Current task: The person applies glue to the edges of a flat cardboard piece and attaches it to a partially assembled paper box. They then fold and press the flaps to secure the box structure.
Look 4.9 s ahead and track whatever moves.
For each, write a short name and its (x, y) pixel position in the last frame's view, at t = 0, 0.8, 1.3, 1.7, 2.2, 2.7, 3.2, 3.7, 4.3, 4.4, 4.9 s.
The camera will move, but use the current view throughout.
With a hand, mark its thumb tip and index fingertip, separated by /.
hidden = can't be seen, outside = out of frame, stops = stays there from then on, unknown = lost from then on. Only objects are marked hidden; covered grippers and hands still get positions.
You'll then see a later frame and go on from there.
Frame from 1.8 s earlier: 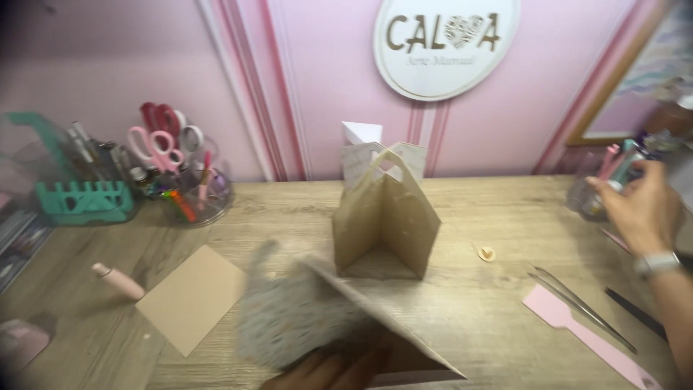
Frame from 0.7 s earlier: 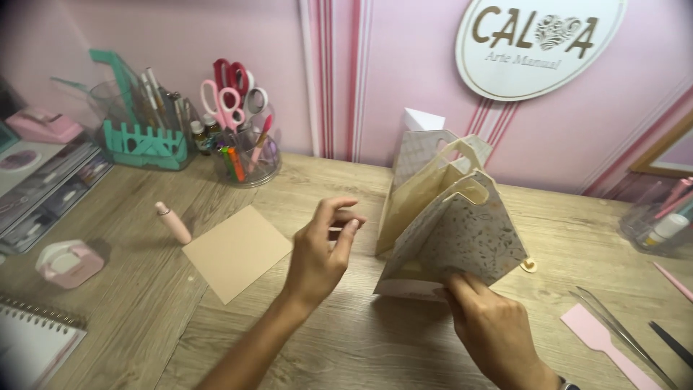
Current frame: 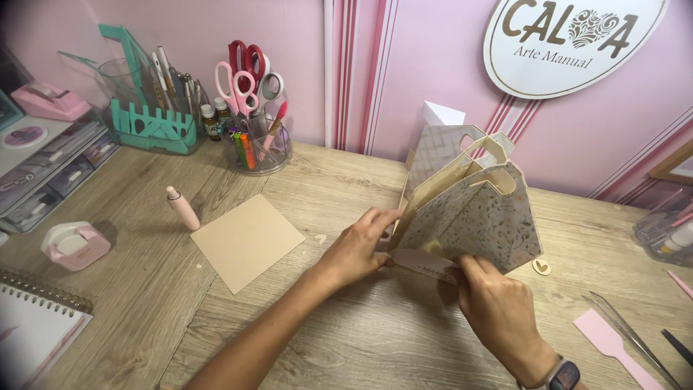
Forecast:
speckled cardboard box section with pink front: (463, 227) (464, 219) (464, 222) (462, 220) (461, 213) (460, 213) (460, 213) (461, 216) (460, 224) (462, 224) (478, 226)
partly assembled kraft box with grey lattice panels: (435, 179) (435, 179) (435, 179) (435, 179) (435, 179) (435, 179) (435, 179) (435, 179) (435, 172) (435, 172) (453, 169)
left hand: (376, 258)/(405, 215) (388, 251)/(399, 237) (387, 249)/(400, 234) (391, 253)/(396, 242) (388, 252)/(391, 242) (390, 254)/(393, 243) (389, 256)/(392, 246) (397, 255)/(391, 248) (395, 264)/(389, 255) (397, 269)/(391, 258) (463, 213)/(436, 177)
right hand: (454, 274)/(462, 272) (452, 263)/(461, 260) (501, 273)/(519, 250) (488, 287)/(502, 247) (495, 277)/(497, 238) (495, 277)/(494, 249) (490, 273)/(493, 263) (486, 273)/(491, 272) (486, 283)/(492, 284) (486, 285)/(493, 285) (521, 243)/(541, 203)

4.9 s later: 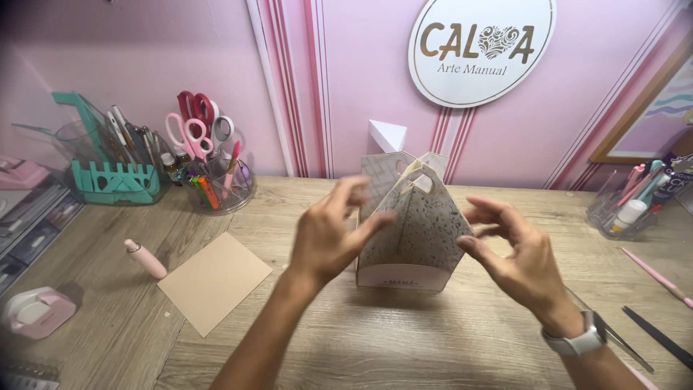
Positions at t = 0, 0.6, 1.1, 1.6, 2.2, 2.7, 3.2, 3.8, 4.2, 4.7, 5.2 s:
partly assembled kraft box with grey lattice panels: (381, 184) (378, 161) (375, 157) (428, 161) (426, 162) (426, 161) (427, 162) (430, 161) (432, 160) (432, 160) (437, 166)
left hand: (394, 224)/(369, 194) (403, 166)/(401, 153) (406, 163)/(411, 156) (412, 165)/(413, 168) (411, 174)/(407, 162) (408, 175)/(400, 164) (409, 173)/(410, 161) (407, 175)/(418, 163) (415, 163)/(417, 162) (412, 167)/(408, 139) (424, 177)/(431, 159)
right hand: (457, 244)/(469, 204) (425, 190)/(425, 163) (428, 182)/(419, 161) (433, 184)/(434, 152) (434, 183)/(437, 155) (436, 183)/(437, 155) (437, 184)/(437, 156) (437, 184)/(439, 156) (437, 184)/(439, 156) (439, 185)/(443, 152) (440, 181)/(446, 155)

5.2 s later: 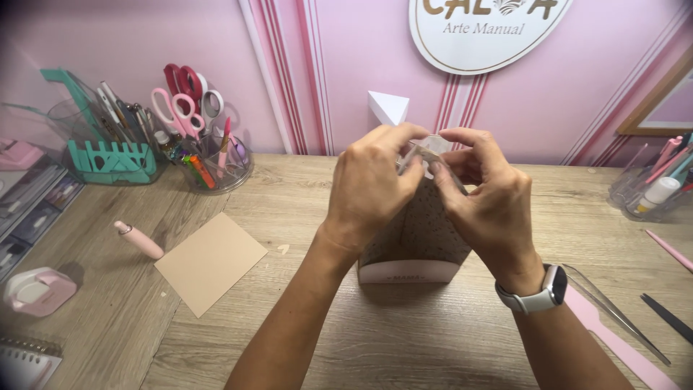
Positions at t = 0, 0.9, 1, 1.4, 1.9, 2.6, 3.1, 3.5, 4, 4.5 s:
speckled cardboard box section with pink front: (414, 227) (416, 230) (420, 231) (428, 232) (421, 231) (420, 229) (419, 230) (418, 231) (413, 233) (414, 238)
partly assembled kraft box with grey lattice panels: (434, 145) (435, 147) (437, 147) (441, 147) (365, 231) (362, 225) (362, 231) (360, 238) (358, 242) (361, 254)
left hand: (419, 158)/(428, 137) (422, 157)/(416, 166) (424, 156)/(418, 164) (427, 156)/(422, 162) (432, 162)/(424, 165) (424, 163)/(419, 164) (424, 158)/(422, 162) (426, 157)/(421, 161) (422, 157)/(417, 129) (414, 177)/(416, 130)
right hand: (437, 163)/(444, 133) (439, 204)/(452, 151) (452, 219)/(462, 163) (509, 212)/(501, 187) (480, 224)/(464, 188) (473, 207)/(460, 161) (459, 208)/(468, 164) (448, 188)/(465, 155) (433, 163)/(462, 132) (429, 157)/(459, 125)

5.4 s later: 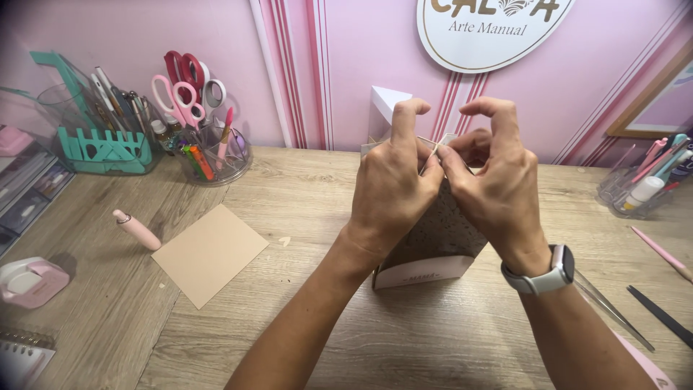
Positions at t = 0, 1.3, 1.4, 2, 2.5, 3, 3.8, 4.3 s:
speckled cardboard box section with pink front: (431, 232) (437, 231) (438, 231) (444, 231) (413, 234) (358, 227) (355, 221) (357, 218)
partly assembled kraft box with grey lattice panels: (371, 152) (387, 208) (386, 210) (383, 240) (408, 172) (430, 217) (426, 217) (431, 208)
left hand: (435, 160)/(428, 112) (437, 138)/(485, 105) (441, 144)/(483, 106) (466, 129)/(475, 141) (413, 305)/(435, 282) (405, 291)/(385, 251) (392, 288)/(383, 271) (394, 285)/(385, 238)
right hand: (441, 153)/(467, 113) (503, 232)/(543, 197) (517, 238)/(545, 208) (509, 249)/(515, 242) (496, 268)/(478, 232) (411, 248)/(405, 215) (400, 285)/(401, 272) (400, 283)/(406, 245)

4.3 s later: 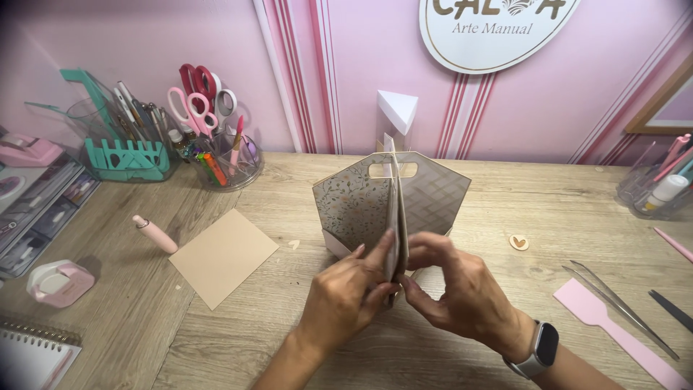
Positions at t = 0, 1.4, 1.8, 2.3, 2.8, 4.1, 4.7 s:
speckled cardboard box section with pink front: (357, 217) (355, 219) (407, 259) (432, 251) stops
partly assembled kraft box with grey lattice panels: (431, 206) (427, 202) (351, 177) (375, 242) (370, 239) (365, 229) (368, 230)
left hand: (396, 283)/(385, 236) (408, 286)/(398, 236) (439, 209)/(468, 155) (447, 187)/(482, 160) (455, 201)/(471, 157) (417, 174)/(460, 107) (429, 183)/(455, 118)
right hand: (401, 281)/(406, 243) (404, 258)/(410, 260) (468, 255)/(469, 248) (488, 233)/(493, 207) (479, 216)/(483, 205) (446, 215)/(456, 174) (440, 200)/(476, 153)

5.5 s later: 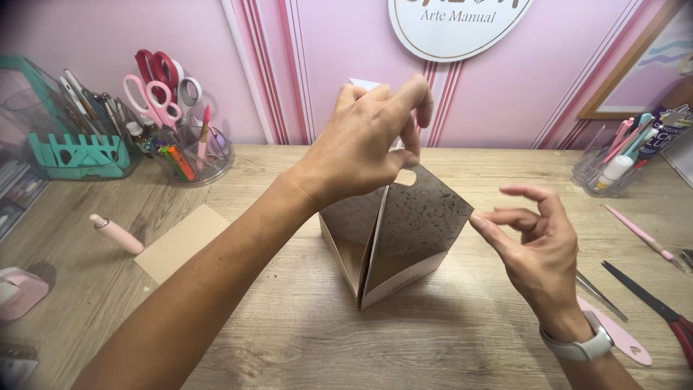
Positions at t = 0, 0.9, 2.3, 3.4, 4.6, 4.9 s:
speckled cardboard box section with pink front: (414, 234) (408, 229) (402, 246) (409, 239) (397, 255) (396, 257)
partly assembled kraft box with grey lattice panels: (351, 224) (344, 202) (337, 214) (345, 208) (341, 204) (336, 203)
left hand: (407, 161)/(424, 128) (399, 260)/(350, 217) (376, 265)/(369, 248) (371, 285)/(358, 254) (359, 290)/(354, 268) (360, 291)/(354, 262)
right hand: (476, 220)/(506, 188) (405, 207)/(384, 137) (372, 238)/(333, 208) (393, 206)/(355, 182) (364, 241)/(358, 240) (362, 240)/(358, 238)

